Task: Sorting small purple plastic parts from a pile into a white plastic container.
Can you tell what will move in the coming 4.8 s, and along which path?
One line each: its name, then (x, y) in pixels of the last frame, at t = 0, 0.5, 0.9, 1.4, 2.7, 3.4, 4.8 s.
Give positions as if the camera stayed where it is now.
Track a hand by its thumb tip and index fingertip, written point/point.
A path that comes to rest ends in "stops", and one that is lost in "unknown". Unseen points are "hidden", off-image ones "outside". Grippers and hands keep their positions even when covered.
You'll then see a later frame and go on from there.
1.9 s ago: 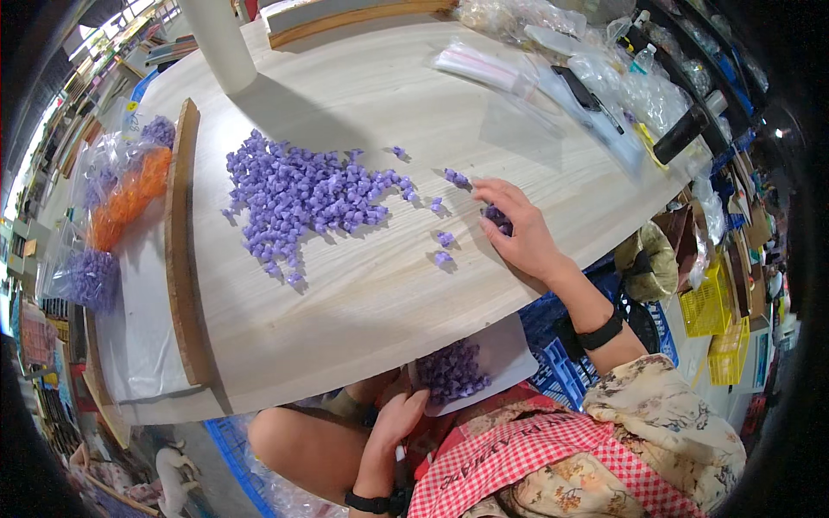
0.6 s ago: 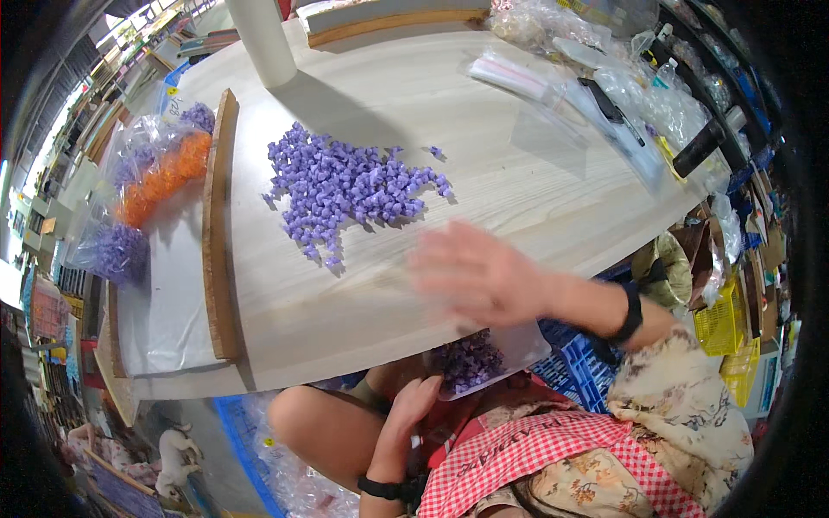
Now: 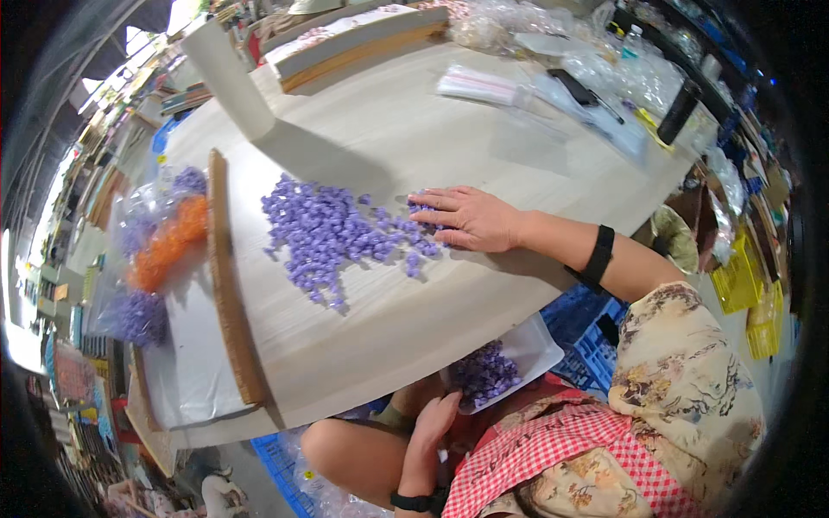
white plastic container: (503, 364) (505, 369) (504, 372) (504, 371) (508, 368) (509, 369) (517, 354)
handful of purple plastic parts: (425, 215) (498, 228) (498, 228) (542, 226) (519, 205) (491, 235) (489, 363)
left hand: (455, 396)/(454, 405) (456, 394)/(450, 413) (452, 401)/(448, 411) (455, 396)/(447, 413) (460, 396)/(453, 413) (458, 404)/(456, 407) (465, 385)/(468, 391)
right hand: (439, 238)/(417, 216) (554, 214)/(545, 186) (543, 249)/(542, 229) (537, 237)/(534, 218) (511, 209)/(502, 196) (499, 228)/(483, 214) (487, 374)/(484, 352)

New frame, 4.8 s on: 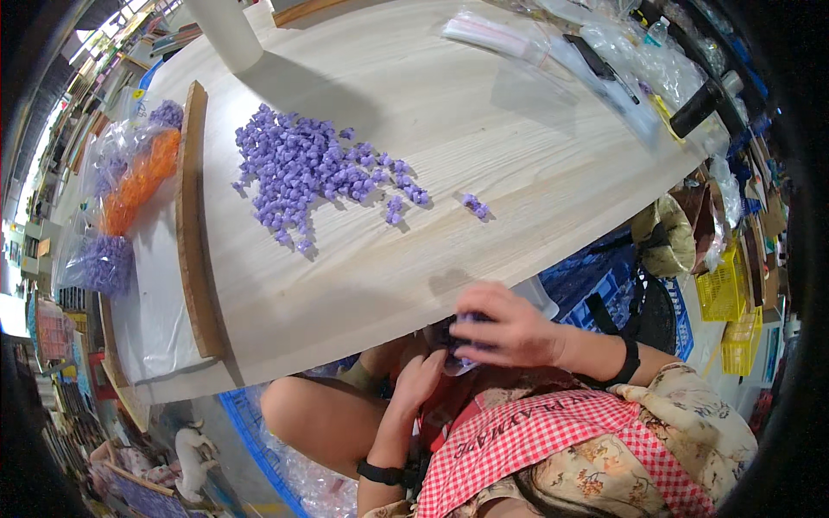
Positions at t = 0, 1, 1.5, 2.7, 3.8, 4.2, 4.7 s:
white plastic container: (499, 324) (486, 330) (482, 336) (476, 339) (484, 338) stops
handful of purple plastic parts: hidden hidden hidden (503, 184) (541, 187) (507, 183) (523, 189)
left hand: (441, 351)/(442, 358) (439, 353)/(436, 369) (437, 352)/(433, 369) (428, 365)/(419, 376) (428, 361)/(422, 380) (432, 361)/(426, 380) (438, 354)/(431, 374)
right hand: (468, 344)/(467, 319) (473, 212)/(456, 203) (446, 304)/(417, 287) (556, 197)/(552, 172) (524, 192)/(518, 162) (503, 199)/(494, 173) (511, 195)/(500, 175)

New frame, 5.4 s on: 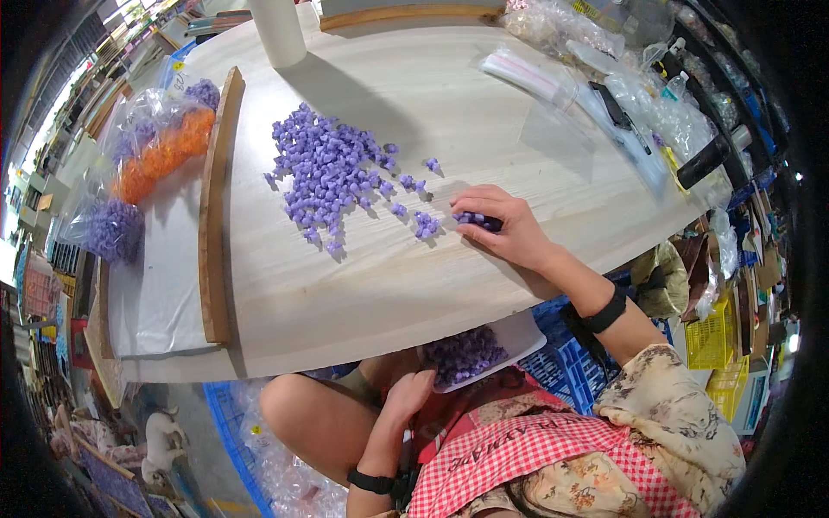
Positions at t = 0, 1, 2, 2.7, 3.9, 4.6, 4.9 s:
white plastic container: (482, 350) (474, 354) (464, 351) (465, 353) (474, 355) (473, 360) (479, 361)
pile of purple plastic parts: (324, 168) (324, 168) (324, 168) (324, 168) (324, 168) (354, 176) (393, 204)
handful of purple plastic parts: hidden (415, 182) (427, 155) (416, 187) hidden hidden hidden
right hand: (463, 232)/(458, 211) (418, 193)/(406, 169) (408, 160)/(412, 155) (396, 205)/(384, 185) (350, 140)/(324, 120) (328, 150)/(316, 151) (383, 182)/(366, 180)

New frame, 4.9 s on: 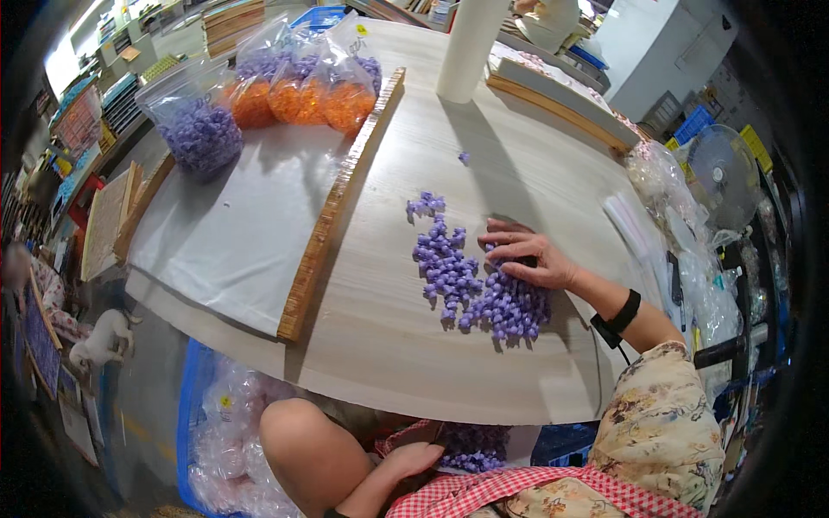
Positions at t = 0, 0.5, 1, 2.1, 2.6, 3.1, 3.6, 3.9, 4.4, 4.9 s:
pile of purple plastic parts: (492, 287) (501, 299) (505, 296) (496, 314) stops
handful of purple plastic parts: hidden hidden hidden (585, 335) (585, 335) (604, 342) (609, 338) (599, 333) (603, 341) (604, 342)
right hand: (505, 270)/(491, 259) (465, 159)/(455, 144) (454, 279)/(431, 277) (613, 322)/(610, 298) (594, 343)/(591, 330) (592, 346)/(596, 332) (603, 340)/(606, 330) (580, 332)/(582, 320) (587, 341)/(590, 330) (596, 344)/(601, 324)

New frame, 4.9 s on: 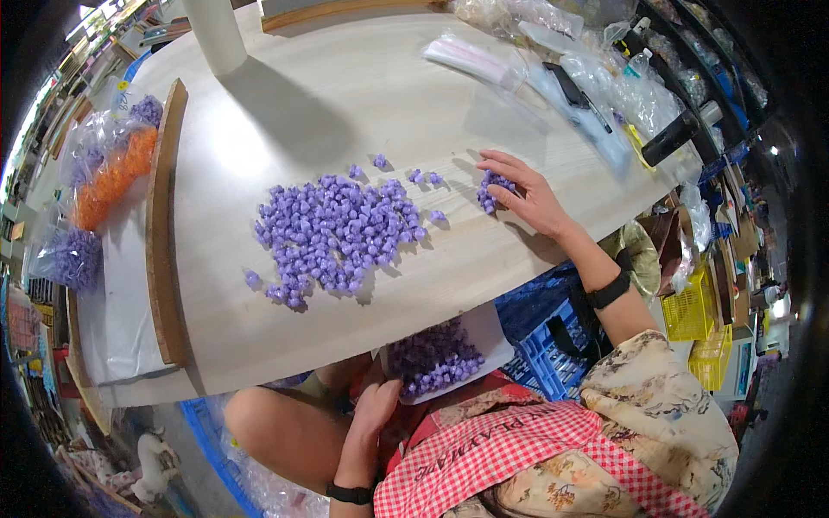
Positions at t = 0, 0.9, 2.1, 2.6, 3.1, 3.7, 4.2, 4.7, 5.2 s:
handful of purple plastic parts: hidden hidden (523, 200) (511, 206) (512, 201) (479, 217) (460, 352) hidden hidden
handful of purple plastic parts: hidden hidden hidden hidden hidden hidden hidden (405, 213) (469, 206)
left hand: (394, 383)/(393, 391) (394, 379)/(397, 381) (402, 400)/(388, 389) (397, 391)/(392, 388) (389, 381)/(391, 395) (399, 382)/(389, 390) (397, 379)/(400, 387) (405, 387)/(400, 383) (401, 388)/(397, 389)
right hand: (492, 195)/(486, 170) (413, 199)/(392, 165) (517, 204)/(512, 188) (497, 223)/(501, 202) (503, 198)/(491, 172) (464, 223)/(465, 210) (463, 359)/(448, 355) (422, 254)/(393, 214) (543, 194)/(537, 160)

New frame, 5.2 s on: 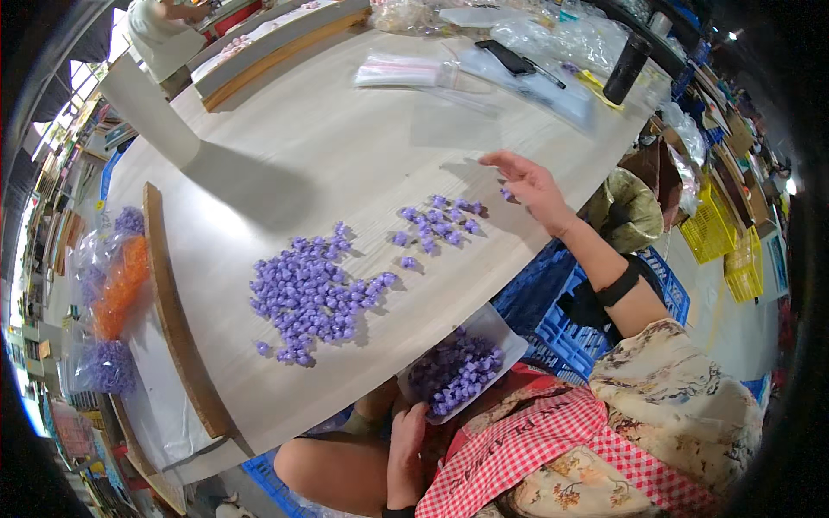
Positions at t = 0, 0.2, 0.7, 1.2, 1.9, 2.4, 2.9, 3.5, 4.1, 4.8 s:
white plastic container: (464, 365) (462, 365) (465, 365) (464, 366) (466, 366) (466, 365) (463, 362) (465, 345) (467, 359) (464, 367)
handful of purple plastic parts: (438, 223) (438, 223) (438, 223) (485, 195) (453, 201) (467, 216) (422, 245) (442, 397) hidden hidden
handful of purple plastic parts: hidden hidden hidden hidden hidden hidden hidden hidden (370, 270) (477, 225)
right hand: (505, 185)/(488, 152) (486, 206)/(473, 186) (471, 216)/(461, 206) (474, 195)/(470, 187) (437, 211)/(414, 208) (454, 229)/(450, 216) (412, 261)/(401, 245) (447, 402)/(441, 400) (405, 318)/(365, 290) (480, 234)/(469, 219)

